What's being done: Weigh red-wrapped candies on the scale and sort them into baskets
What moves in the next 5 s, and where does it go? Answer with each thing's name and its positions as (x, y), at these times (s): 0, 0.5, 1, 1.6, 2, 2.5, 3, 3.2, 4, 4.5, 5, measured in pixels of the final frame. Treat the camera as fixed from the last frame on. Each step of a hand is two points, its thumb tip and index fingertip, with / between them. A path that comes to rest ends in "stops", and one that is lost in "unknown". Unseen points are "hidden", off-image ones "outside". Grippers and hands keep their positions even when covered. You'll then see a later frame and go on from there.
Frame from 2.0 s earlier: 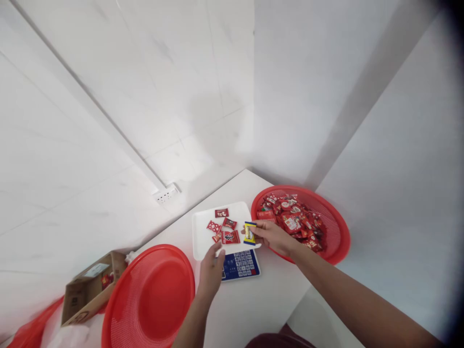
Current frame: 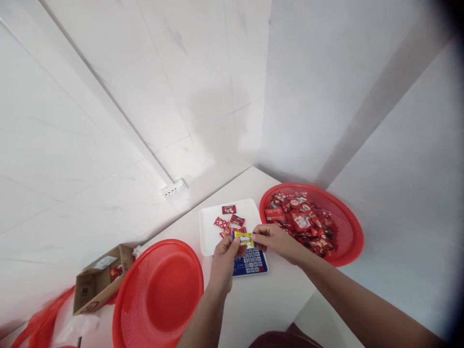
yellow and blue candy packet: (244, 239) (285, 230) (305, 245) hidden hidden hidden hidden hidden hidden hidden hidden
red plastic basket: (159, 297) (159, 297) (159, 297) (159, 297) (160, 298) (162, 296) (164, 295) (165, 294) (165, 282) (165, 280) (169, 279)
large red candy packet: (239, 233) (239, 233) (239, 233) (236, 231) (242, 227) (167, 268) stops
red polka-dot candy: (221, 223) (221, 223) (221, 223) (221, 223) (221, 223) (220, 223) (215, 232) (177, 292) stops
dark red candy with white print: (229, 209) (229, 209) (229, 209) (229, 209) (229, 209) (229, 209) (229, 209) (229, 209) (229, 223) (187, 286) (187, 286)
left hand: (238, 237)/(243, 243) (223, 250)/(221, 246) (219, 248)/(219, 244) (204, 254)/(204, 247) (200, 288)/(193, 276) unknown
right hand: (249, 236)/(256, 244) (291, 232)/(292, 237) (315, 247)/(310, 248) (239, 243)/(232, 225) (245, 231)/(240, 222) (211, 244)/(209, 229) (211, 237)/(208, 236) (201, 236)/(200, 228) (227, 226)/(224, 221) (270, 232)/(267, 234) unknown

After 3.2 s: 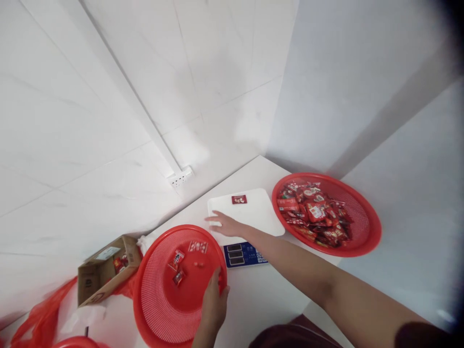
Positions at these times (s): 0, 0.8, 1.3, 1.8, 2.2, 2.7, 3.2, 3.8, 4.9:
yellow and blue candy packet: hidden hidden hidden hidden hidden (275, 183) (265, 188) stops
red plastic basket: (181, 287) (180, 276) (180, 272) (184, 272) (185, 271) (183, 267) (180, 268) (184, 267) (185, 288)
dark red candy with white print: (239, 199) (239, 213) (197, 276) stops
left hand: (225, 287)/(219, 268) (223, 282)/(217, 266) (221, 275)/(214, 260) (223, 273)/(214, 259) (223, 272)/(214, 258) (222, 273)/(214, 261) (220, 274)/(213, 262) (226, 262)/(215, 248) (280, 244)/(271, 235)
right hand: (214, 227)/(210, 218) (241, 216)/(237, 211) (289, 223)/(285, 224) unknown

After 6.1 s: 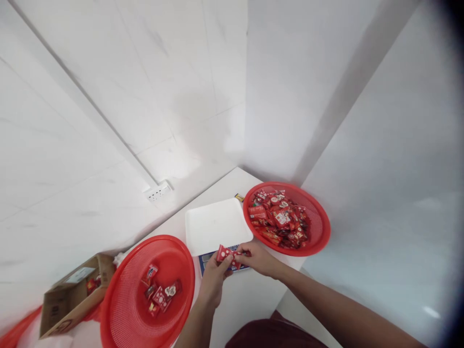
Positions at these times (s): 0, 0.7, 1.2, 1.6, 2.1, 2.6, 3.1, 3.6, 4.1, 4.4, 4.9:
red polka-dot candy: (225, 255) (229, 260) (232, 259) (228, 258) (212, 243) stops
small dark red candy: hidden (235, 243) (236, 245) (237, 247) (237, 249) (233, 231) (226, 221) stops
large red candy packet: hidden hidden hidden hidden hidden hidden hidden hidden (298, 215) (254, 241) (216, 285)
left hand: (230, 254)/(230, 251) (231, 261)/(230, 256) (232, 264)/(232, 272) (224, 257)/(224, 259) (209, 244)/(209, 245) (212, 287)/(206, 280) (209, 296)/(204, 290) (222, 290)/(220, 283) (222, 286)/(220, 281) (237, 256)/(236, 247) (208, 274)/(210, 275)
right hand: (235, 256)/(236, 260) (237, 249)/(234, 247) (233, 246)/(239, 254) (233, 251)/(238, 258) (237, 252)/(233, 242) (235, 234)/(236, 226) (271, 227)/(276, 212) (283, 233)/(281, 214) (293, 220)/(294, 206) (252, 231)/(250, 217) (238, 238)/(238, 230)

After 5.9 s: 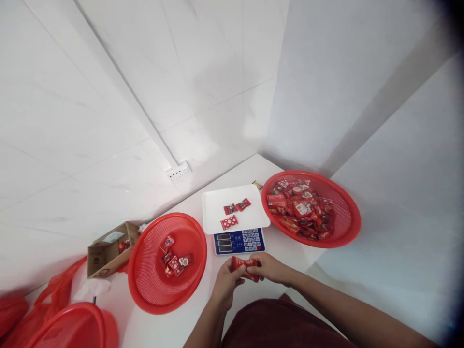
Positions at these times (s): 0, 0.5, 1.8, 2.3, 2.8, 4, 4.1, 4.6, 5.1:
large red candy packet: (246, 267) (253, 247) (249, 220) stops
left hand: (245, 264)/(244, 263) (235, 263)/(234, 260) (226, 268)/(225, 267) (232, 270)/(231, 268) (238, 269)/(237, 268) (235, 266)/(234, 264) (234, 266)/(233, 265) (239, 260)/(238, 259) (237, 260)/(236, 259)
right hand: (246, 269)/(251, 271) (251, 247)/(253, 251) (293, 220)/(297, 211) (295, 224)/(297, 220) unknown

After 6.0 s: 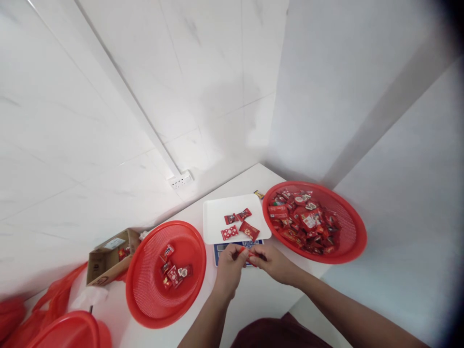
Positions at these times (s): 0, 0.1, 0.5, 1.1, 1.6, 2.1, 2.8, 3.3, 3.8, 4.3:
red plastic basket: hidden hidden hidden hidden hidden hidden (122, 310) (122, 310) (134, 311) (161, 307)
small orange-red candy: (245, 251) (246, 254) (245, 271) (244, 265) (244, 233) (238, 223) stops
left hand: (249, 250)/(248, 254) (247, 251)/(247, 256) (250, 272)/(249, 270) (236, 259)/(239, 263) (232, 269)/(232, 271) (230, 277)/(229, 278) (234, 282)/(233, 282) (225, 279)/(225, 275) (185, 294)/(175, 275) (210, 300)/(208, 280)
right hand: (248, 256)/(252, 264) (248, 258)/(252, 266) (247, 274)/(256, 281) (245, 260)/(251, 269) (248, 232)/(251, 239) (269, 232)/(267, 234) (285, 240)/(283, 238) (285, 240)/(283, 237) (254, 238)/(251, 229) (254, 233)/(248, 226)

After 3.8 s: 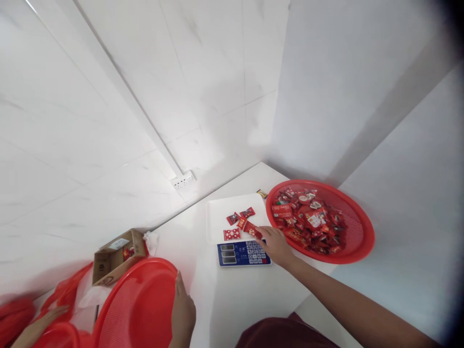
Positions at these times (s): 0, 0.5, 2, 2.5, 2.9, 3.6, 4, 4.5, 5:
red plastic basket: (140, 313) (167, 308) (175, 299) (175, 296) (175, 295) (176, 283) (162, 273) (170, 269) (170, 269)
small dark red candy: (233, 218) (233, 218) (233, 218) (235, 224) (248, 220) hidden hidden hidden hidden
large red candy packet: (253, 230) (253, 229) (164, 290) (164, 290) (164, 290) (164, 290) (164, 290) hidden hidden
left hand: (189, 294)/(179, 275) (215, 301)/(212, 281) (221, 316)/(224, 283) (220, 317)/(225, 284) (219, 316)/(226, 284) (218, 305)/(223, 278) (199, 284)/(201, 268) (228, 269)/(227, 257) (261, 252)/(260, 242)
right hand: (258, 238)/(255, 229) (258, 233)/(252, 225) (216, 240)/(213, 228) (237, 225)/(233, 226) (249, 219)/(247, 219) (205, 282)/(196, 250) (297, 229)/(297, 222) (293, 224)/(294, 224) (314, 215)/(311, 215)

